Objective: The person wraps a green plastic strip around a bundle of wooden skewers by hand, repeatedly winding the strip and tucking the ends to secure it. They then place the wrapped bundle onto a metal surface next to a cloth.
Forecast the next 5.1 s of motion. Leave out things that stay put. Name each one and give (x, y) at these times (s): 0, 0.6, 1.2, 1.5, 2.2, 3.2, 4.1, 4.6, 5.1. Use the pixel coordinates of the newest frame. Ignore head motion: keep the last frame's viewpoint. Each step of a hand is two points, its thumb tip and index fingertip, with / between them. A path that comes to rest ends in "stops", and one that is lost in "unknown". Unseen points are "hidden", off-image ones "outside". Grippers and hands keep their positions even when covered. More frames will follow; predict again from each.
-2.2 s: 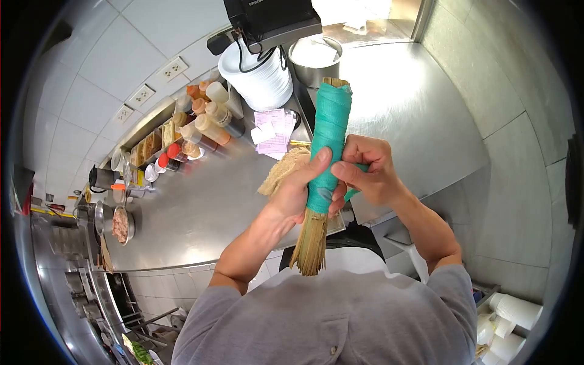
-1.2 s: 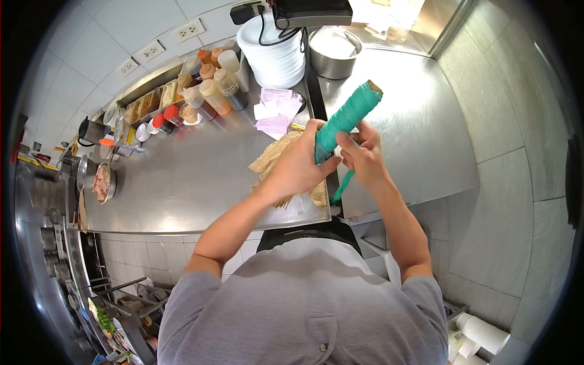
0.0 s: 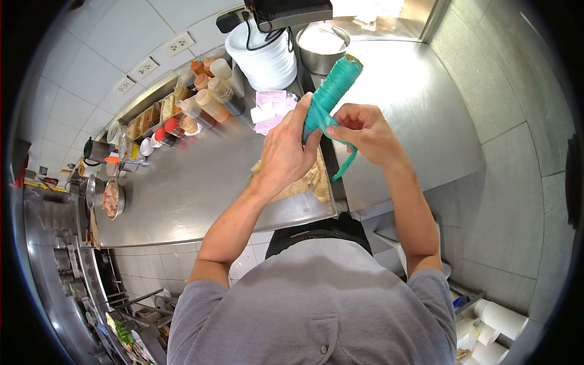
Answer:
bundle of wooden skewers: (317, 117) (310, 108) (302, 96) (278, 41) outside (284, 89) (316, 133) (321, 134) (323, 147)
green plastic strip: (347, 151) (343, 159) (332, 127) (331, 81) (306, 36) (328, 145) (346, 164) (350, 163) (346, 168)
left hand: (316, 133)/(308, 95) (317, 119)/(305, 86) (303, 110)/(294, 76) (279, 56)/(270, 17) outside (296, 93)/(292, 90) (329, 163)/(334, 152) (338, 159)/(339, 149) (332, 172)/(342, 152)
right hand: (328, 130)/(337, 133) (324, 111)/(337, 123) (315, 107)/(319, 107) (292, 50)/(313, 51) outside (289, 85)/(313, 102) (333, 123)/(337, 147) (334, 126)/(339, 114) (335, 145)/(327, 130)

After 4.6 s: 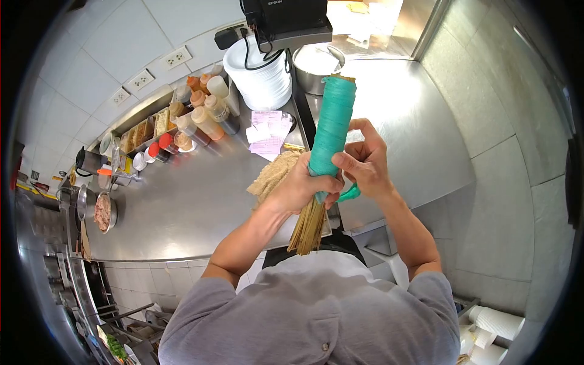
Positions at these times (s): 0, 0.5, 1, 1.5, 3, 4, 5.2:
bundle of wooden skewers: (324, 162) (326, 175) (306, 155) (300, 153) (321, 170) (322, 157) (308, 148)
green plastic strip: (351, 191) (348, 195) (333, 193) (329, 190) (343, 189) (342, 188) (340, 184)
left hand: (339, 186)/(340, 177) (334, 199)/(342, 179) (315, 159)/(299, 132) (314, 164)/(313, 160) (324, 198)/(332, 186) (334, 174)/(311, 149) (320, 158)/(312, 145)
right hand: (337, 155)/(341, 142) (338, 174)/(330, 158) (311, 140)/(314, 138) (311, 148)/(333, 159) (331, 172)/(323, 160) (324, 141)/(324, 143) (322, 140)/(343, 152)

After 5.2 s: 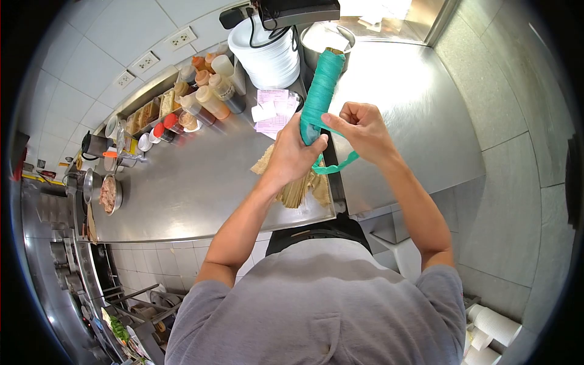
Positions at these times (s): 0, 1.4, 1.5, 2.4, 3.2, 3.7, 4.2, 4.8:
bundle of wooden skewers: (311, 126) (338, 154) (340, 156) (333, 138) (324, 115) (328, 117) (330, 123) (327, 126)
green plastic strip: (343, 164) (360, 181) (363, 184) (350, 174) (342, 119) (356, 140) (349, 157) (339, 164)
left hand: (324, 136)/(316, 123) (341, 195)/(349, 175) (339, 200)/(350, 180) (333, 155)/(317, 111) (335, 133)/(325, 122) (321, 113)/(338, 138) (317, 122)/(334, 158) (321, 120)/(333, 149)
right hand: (325, 118)/(348, 131) (353, 161)/(358, 163) (359, 162)/(358, 144) (344, 128)/(343, 127) (345, 123)/(357, 138) (342, 134)/(349, 146) (349, 155)/(346, 158) (339, 149)/(330, 139)

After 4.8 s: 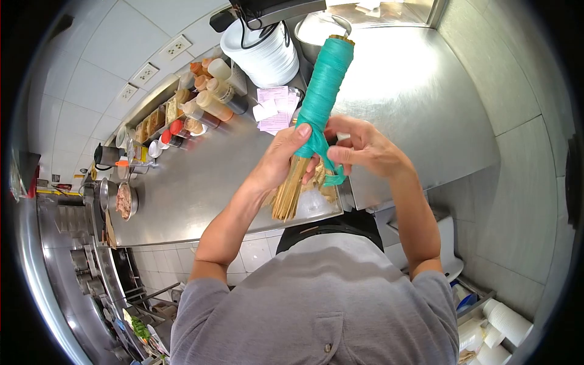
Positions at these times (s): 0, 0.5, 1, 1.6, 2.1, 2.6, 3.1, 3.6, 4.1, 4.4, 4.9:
bundle of wooden skewers: (312, 126) (305, 133) (299, 138) (286, 130) (294, 140) (294, 143) (293, 145) (278, 132) (270, 118) (271, 117) (269, 109)
green plastic strip: (330, 164) (331, 173) (324, 136) (311, 149) (319, 160) (320, 174) (311, 170) (303, 156) (305, 151) (303, 154) (305, 139)
left hand: (303, 121)/(323, 148) (297, 128)/(314, 151) (293, 137)/(304, 155) (277, 133)/(298, 138) (286, 147)/(304, 145) (288, 140)/(303, 139) (293, 143)/(301, 141) (285, 138)/(278, 120) (277, 129)/(264, 96) (279, 131)/(259, 94) (279, 122)/(254, 83)
right hand: (328, 149)/(320, 138) (316, 155)/(313, 148) (329, 119)/(335, 132) (307, 149)/(315, 157) (307, 126)/(305, 124) (310, 138)/(301, 152) (309, 145)/(307, 153) (298, 163)/(319, 155) (292, 127)/(291, 136) (282, 139)/(288, 138) (290, 127)/(296, 130)

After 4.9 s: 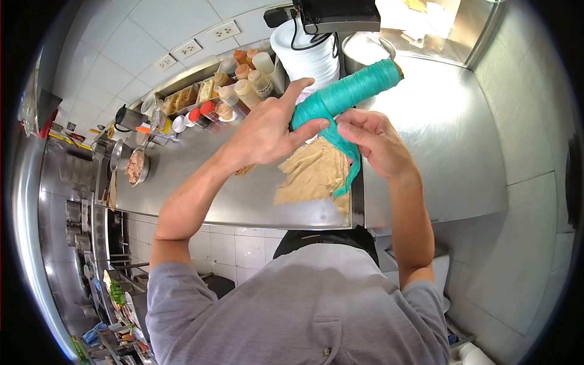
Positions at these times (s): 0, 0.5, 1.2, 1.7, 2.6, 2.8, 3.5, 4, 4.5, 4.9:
bundle of wooden skewers: (317, 111) (324, 101) (325, 106) (335, 173) (354, 199) (353, 199) (343, 180) (349, 181) stops
green plastic strip: (345, 146) (353, 124) (352, 141) (347, 200) (365, 217) (361, 220) (356, 200) (357, 199) (357, 205) (355, 205)
left hand: (324, 125)/(307, 83) (331, 117)/(316, 73) (338, 115)/(321, 105) (334, 165)/(335, 178) (350, 225)/(359, 211) (345, 222)/(357, 213) (344, 195)/(340, 181) (350, 196)/(346, 178) (349, 195)/(343, 173) (349, 197)/(342, 174)
right hand: (335, 132)/(338, 136) (340, 128)/(374, 133) (337, 120)/(361, 147) (346, 179)/(356, 201) (359, 205)/(359, 188) (357, 205)/(351, 191) (347, 184)/(363, 196) (350, 189)/(350, 184) (357, 187)/(364, 191) (362, 191)/(353, 192)

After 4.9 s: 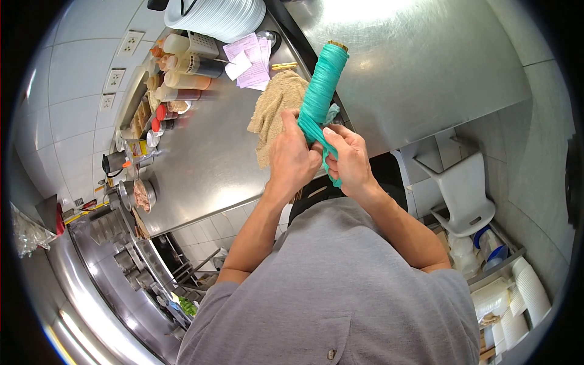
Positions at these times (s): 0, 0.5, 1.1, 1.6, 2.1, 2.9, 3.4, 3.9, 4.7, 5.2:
bundle of wooden skewers: (311, 123) (314, 132) (322, 146) (323, 135) (317, 105) (281, 101) (292, 104) (277, 93) (261, 89) (240, 99)
green plastic strip: (325, 149) (332, 169) (346, 168) (346, 156) (332, 151) (291, 136) (317, 132) (306, 117) (283, 113) (287, 121)
left hand: (317, 139)/(297, 115) (326, 150)/(316, 127) (332, 177)/(340, 141) (334, 173)/(344, 126) (318, 135)/(305, 102) (306, 164)/(305, 143) (272, 91)/(307, 115) (260, 82)/(293, 114) (235, 81)/(284, 107) (208, 88)/(262, 118)
right hand: (327, 128)/(317, 133) (330, 137)/(328, 126) (340, 145)/(356, 125) (332, 142)/(336, 102) (318, 113)/(317, 89) (293, 107)/(329, 135) (306, 92)/(322, 116) (306, 95)/(308, 100) (281, 104)/(301, 118) (266, 107)/(290, 112)

